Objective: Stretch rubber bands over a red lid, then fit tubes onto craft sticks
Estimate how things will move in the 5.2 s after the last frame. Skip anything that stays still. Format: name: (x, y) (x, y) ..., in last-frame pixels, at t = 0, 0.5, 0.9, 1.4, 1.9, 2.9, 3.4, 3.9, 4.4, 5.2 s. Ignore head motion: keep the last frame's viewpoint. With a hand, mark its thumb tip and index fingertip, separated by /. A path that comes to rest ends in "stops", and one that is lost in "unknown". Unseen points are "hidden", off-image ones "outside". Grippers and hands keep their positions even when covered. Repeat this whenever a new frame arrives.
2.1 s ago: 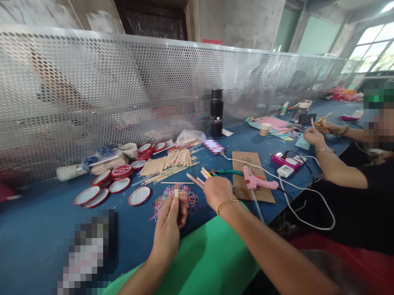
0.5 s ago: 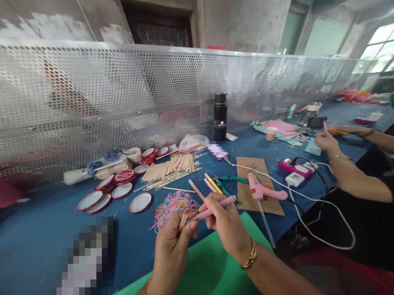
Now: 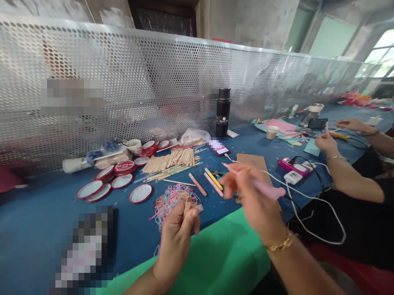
wooden craft stick: (187, 208) (181, 200) (182, 199) (199, 219) (201, 219) (216, 226) (148, 209) (105, 224) (133, 208) (147, 192)
pink marker: (249, 179) (223, 196) (214, 196) (217, 200) (226, 207) (241, 201) (197, 224) (163, 250) (180, 209) (193, 199)
translucent marker cap: (199, 209) (207, 193) (193, 172) stops
left hand: (193, 202)/(191, 226) (187, 202)/(194, 206) (190, 203)/(197, 212) (206, 212)/(210, 220) (206, 212)/(207, 223) (217, 225)/(224, 232) (153, 202)/(160, 214) (109, 216)/(121, 223) (137, 198)/(144, 206) (150, 183)/(154, 191)
right hand: (241, 173)/(230, 172) (210, 194)/(207, 194) (199, 196)/(200, 192) (199, 205)/(205, 199) (217, 197)/(208, 196) (230, 190)/(221, 189) (188, 220)/(181, 221) (162, 256)/(154, 245) (178, 209)/(172, 208) (191, 198)/(185, 196)

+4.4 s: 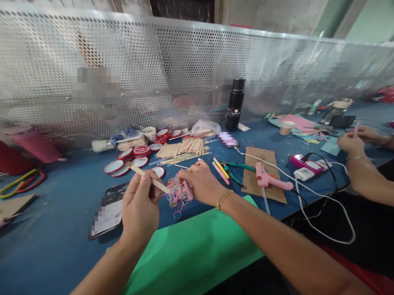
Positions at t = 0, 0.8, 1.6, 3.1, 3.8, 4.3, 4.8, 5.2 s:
wooden craft stick: (149, 178) (160, 168) (217, 184) (218, 185) (217, 184) (218, 189) stops
pink marker: (187, 188) (199, 182) (242, 172) (236, 189) stops
left hand: (153, 170)/(158, 178) (163, 160)/(166, 168) (220, 176)/(222, 189) (227, 185)/(225, 194) stops
right hand: (185, 188)/(180, 187) (198, 180)/(192, 178) (236, 166)/(227, 166) (224, 180)/(226, 186) stops

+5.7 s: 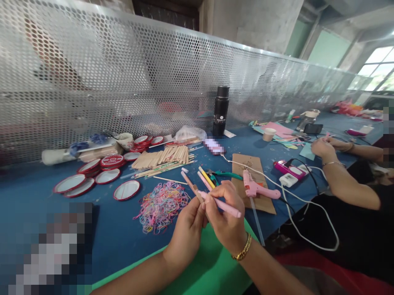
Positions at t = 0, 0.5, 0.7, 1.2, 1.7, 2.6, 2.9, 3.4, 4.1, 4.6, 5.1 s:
right hand: (210, 195)/(212, 203) (211, 196)/(206, 195) (209, 196)/(208, 199) (207, 195)/(208, 200) stops

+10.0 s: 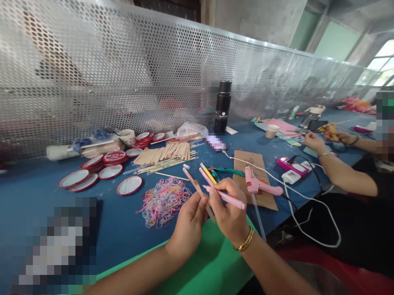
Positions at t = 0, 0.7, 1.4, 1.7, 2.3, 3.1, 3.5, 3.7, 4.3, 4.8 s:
right hand: (212, 189)/(212, 197) (211, 190)/(211, 198) (209, 190)/(210, 198) (209, 191)/(209, 198) (209, 189)/(210, 197) (209, 190)/(210, 198) (210, 190)/(210, 198) (210, 189)/(210, 197) (214, 188)/(209, 187) (213, 188)/(212, 192)

